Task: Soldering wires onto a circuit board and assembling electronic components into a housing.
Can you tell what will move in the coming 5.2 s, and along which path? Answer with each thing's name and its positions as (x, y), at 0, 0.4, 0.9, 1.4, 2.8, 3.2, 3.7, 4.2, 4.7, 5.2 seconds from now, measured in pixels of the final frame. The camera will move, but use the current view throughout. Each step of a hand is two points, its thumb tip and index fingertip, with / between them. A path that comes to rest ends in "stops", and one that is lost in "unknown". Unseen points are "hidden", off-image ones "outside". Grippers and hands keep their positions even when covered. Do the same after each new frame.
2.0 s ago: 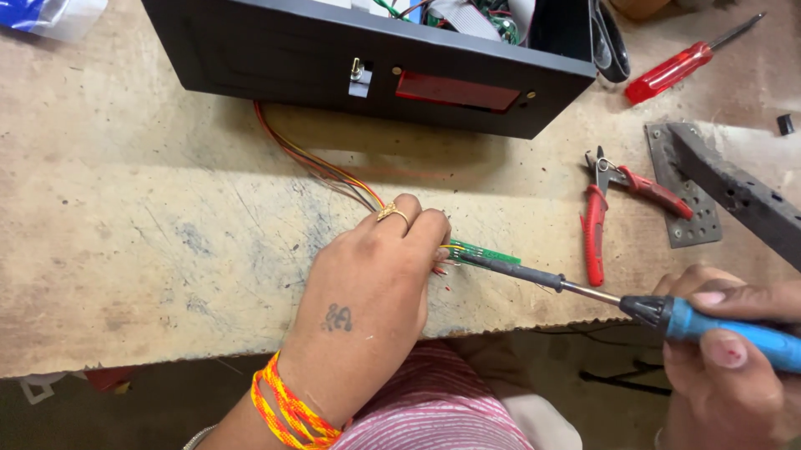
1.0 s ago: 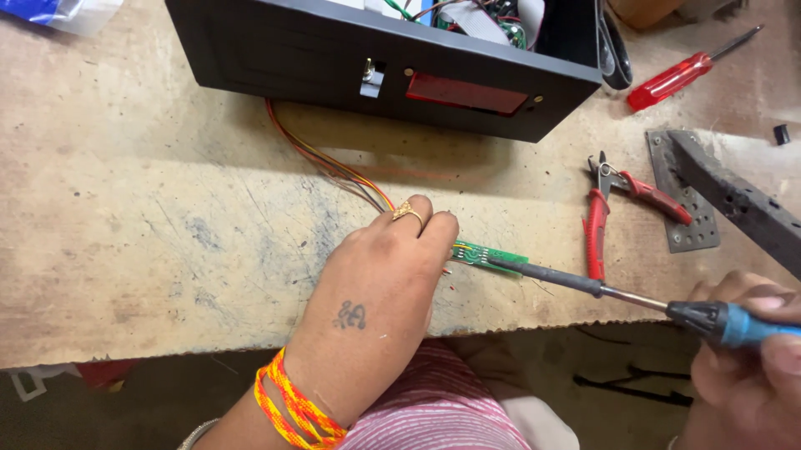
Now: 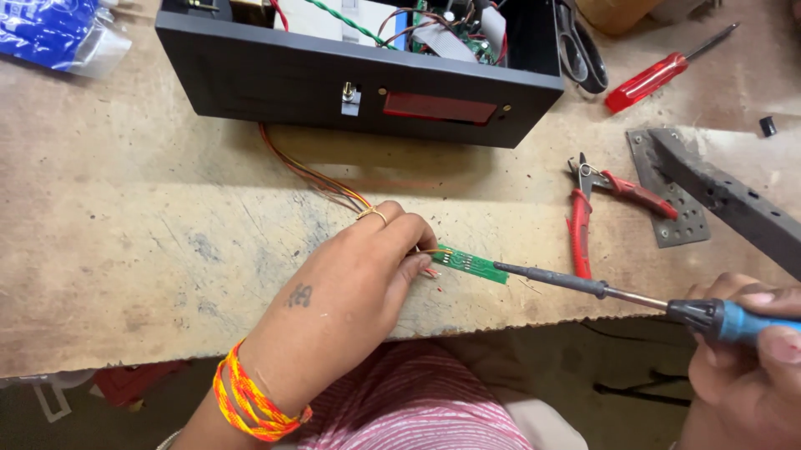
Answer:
narrow green circuit board: (471, 264) (474, 264) (472, 262) (477, 262) (483, 269) (487, 271) (493, 270) (506, 278) stops
bundle of red, orange, yellow and black wires: (330, 188) (331, 188) (331, 186) (333, 185) (328, 200) (331, 203) (339, 199) (345, 204) (348, 204) (351, 207)
left hand: (421, 265)/(421, 247) (433, 265)/(424, 248) (424, 265)/(418, 246) (416, 253)/(425, 239) (440, 276)/(437, 267) (421, 262)/(436, 250) (445, 264)/(440, 249) (472, 260)/(458, 255) (470, 269)/(460, 258) (471, 273)/(463, 265)
right hand: (780, 335)/(746, 318) (782, 341)/(747, 325) (781, 333)/(753, 323) (783, 340)/(747, 326) (783, 335)/(757, 329) (788, 334)/(756, 331) (785, 341)/(757, 336) (786, 338)/(759, 333) (783, 343)/(757, 335) (773, 339)/(752, 336)

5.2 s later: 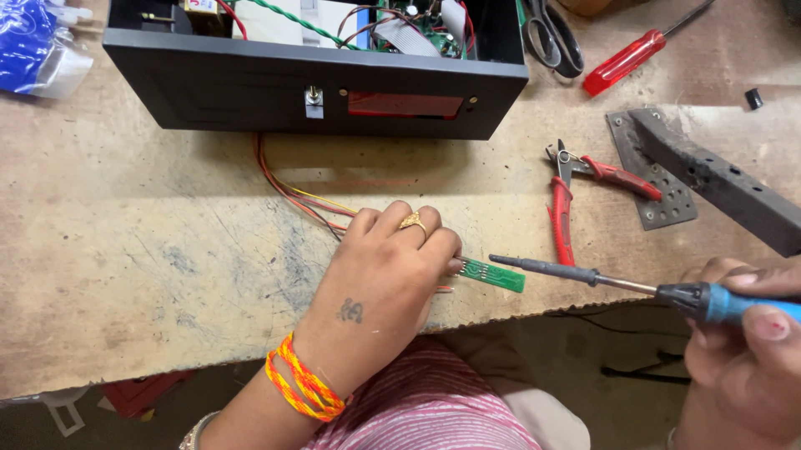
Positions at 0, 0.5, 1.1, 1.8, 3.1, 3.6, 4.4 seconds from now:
blue-handled soldering iron: (676, 296) (650, 303) (632, 296) (632, 298) (657, 295) (629, 300) (623, 295)
left hand: (449, 270)/(442, 263) (433, 268)/(437, 250) (431, 271)/(439, 247) (429, 272)/(437, 251) (428, 281)/(437, 248) stops
right hand: (758, 318)/(738, 315) (727, 320)/(716, 318) (709, 305)/(701, 306) (708, 308)/(698, 310) (733, 311)/(716, 304) (702, 312)/(694, 304) (698, 304)/(690, 296)

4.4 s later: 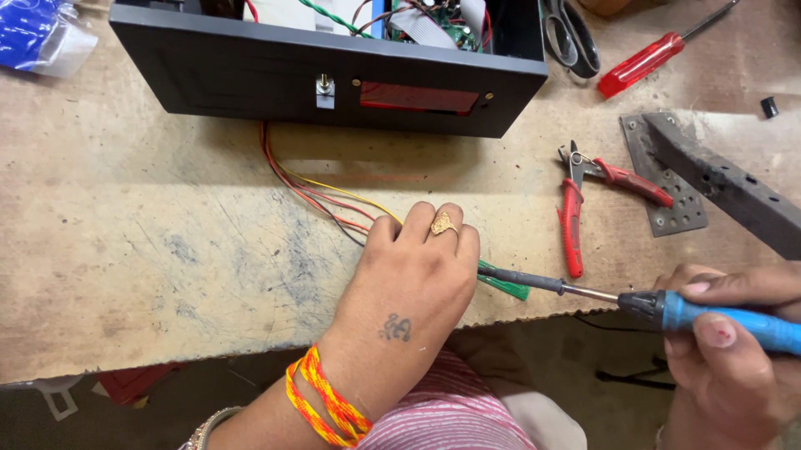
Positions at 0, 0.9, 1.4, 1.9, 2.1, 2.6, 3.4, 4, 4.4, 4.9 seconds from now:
blue-handled soldering iron: (637, 304) (667, 304) (681, 301) (685, 303) (687, 302) (697, 298) (699, 294) (664, 294) (632, 278) (623, 272)
narrow green circuit board: (496, 280) (497, 280) (497, 280) (492, 273) (492, 273) (502, 270) (480, 251) stops
bundle of red, orange, yellow and black wires: (335, 207) (336, 205) (336, 205) (333, 205) (332, 203) (329, 190) (316, 197) (313, 201) stops
left hand: (442, 279)/(445, 254) (438, 278)/(447, 246) (437, 280)/(449, 255) (439, 297)/(437, 279) (438, 297)/(434, 280) (466, 251)/(464, 241) (439, 251)/(432, 243) (442, 252)/(432, 242) stops
right hand: (716, 317)/(707, 308) (753, 320)/(729, 316) (771, 314)/(743, 312) (776, 327)/(749, 321) (777, 327)/(752, 322) (785, 325)/(762, 321) (787, 311)/(761, 311) (746, 312)/(728, 310) (716, 286)/(704, 288) (699, 277)/(694, 281)

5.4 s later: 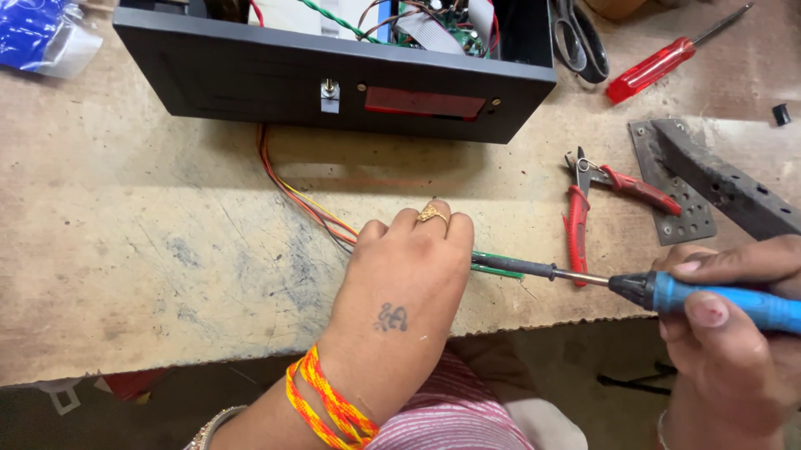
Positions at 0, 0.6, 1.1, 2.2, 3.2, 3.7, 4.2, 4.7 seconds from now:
blue-handled soldering iron: (628, 286) (655, 290) (663, 294) (647, 336) (681, 348) (733, 307) (566, 280) (555, 285)
narrow green circuit board: (488, 265) (492, 266) (490, 265) (498, 265) (517, 274) (504, 269) (495, 280) (492, 279)
bundle of red, orange, yellow and black wires: (322, 217) (321, 217) (319, 218) (323, 212) (333, 215) (321, 220) (322, 235) (323, 237)
left hand: (431, 280)/(446, 249) (428, 278)/(449, 250) (430, 278)/(449, 249) (454, 272)/(457, 251) (480, 267)/(473, 251) (459, 272)/(449, 259) (459, 281)/(450, 270) (462, 277)/(457, 262)
right hand: (712, 298)/(703, 297) (727, 300)/(720, 295) (749, 318)/(727, 313) (698, 387)/(720, 346) (740, 395)/(773, 355) (772, 331)/(723, 327) (528, 318)/(540, 323) (519, 325)/(525, 323)

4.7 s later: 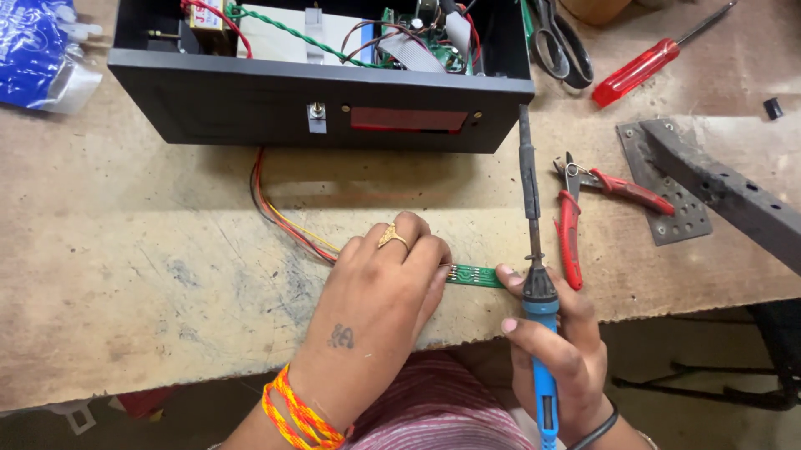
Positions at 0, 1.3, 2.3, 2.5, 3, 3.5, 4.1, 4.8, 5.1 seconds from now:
blue-handled soldering iron: (538, 280) (640, 309) (624, 320) (615, 324) (685, 336) (688, 328) (689, 340) (678, 332) (639, 332)
left hand: (445, 276)/(440, 262) (416, 281)/(433, 257) (422, 286)/(434, 271) (420, 283)/(434, 266) (419, 290)/(434, 270) (412, 294)/(431, 268) (427, 288)/(446, 263) (437, 279)/(435, 273) (442, 279)/(434, 271)
right hand: (506, 321)/(510, 319) (727, 326)/(712, 323) (698, 360)/(694, 313) (691, 356)/(676, 320) (768, 352)/(760, 356) (747, 365)/(765, 340) (767, 373)/(769, 353) (713, 371)/(756, 345) (685, 373)/(717, 341)

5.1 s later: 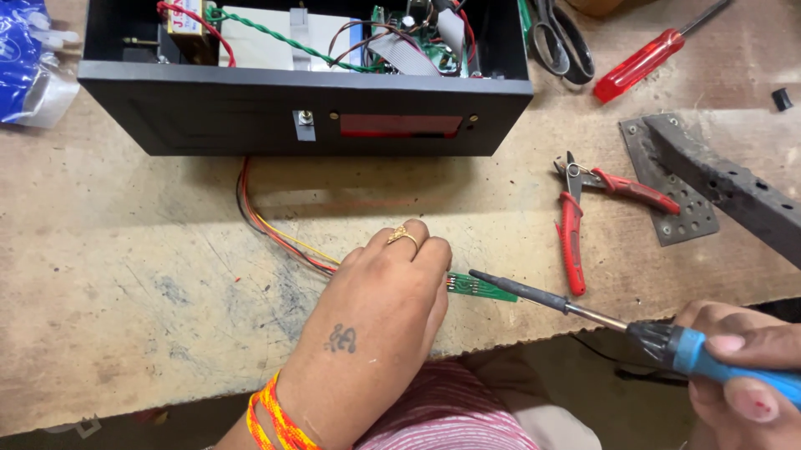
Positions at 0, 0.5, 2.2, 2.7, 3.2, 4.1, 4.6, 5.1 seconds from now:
blue-handled soldering iron: (647, 335) (625, 333) (670, 351) hidden hidden (687, 210) (674, 212) (653, 225)
narrow green circuit board: (482, 288) (481, 285) (493, 269) (488, 269) (499, 279) (558, 306) (556, 314) (546, 321)
bundle of red, orange, yellow and black wires: (298, 250) (296, 249) (300, 225) (297, 225) (286, 254) (288, 295) (278, 298) (280, 298)
left hand: (443, 286)/(434, 278) (433, 292)/(434, 275) (439, 286)/(444, 256) (446, 280)/(446, 249) (454, 287)/(446, 273) (496, 340)/(503, 341) (485, 343)/(486, 324) (482, 356)/(468, 335)
right hand: (695, 377)/(728, 345) (703, 377)/(704, 335) (786, 359)/(758, 394) unknown

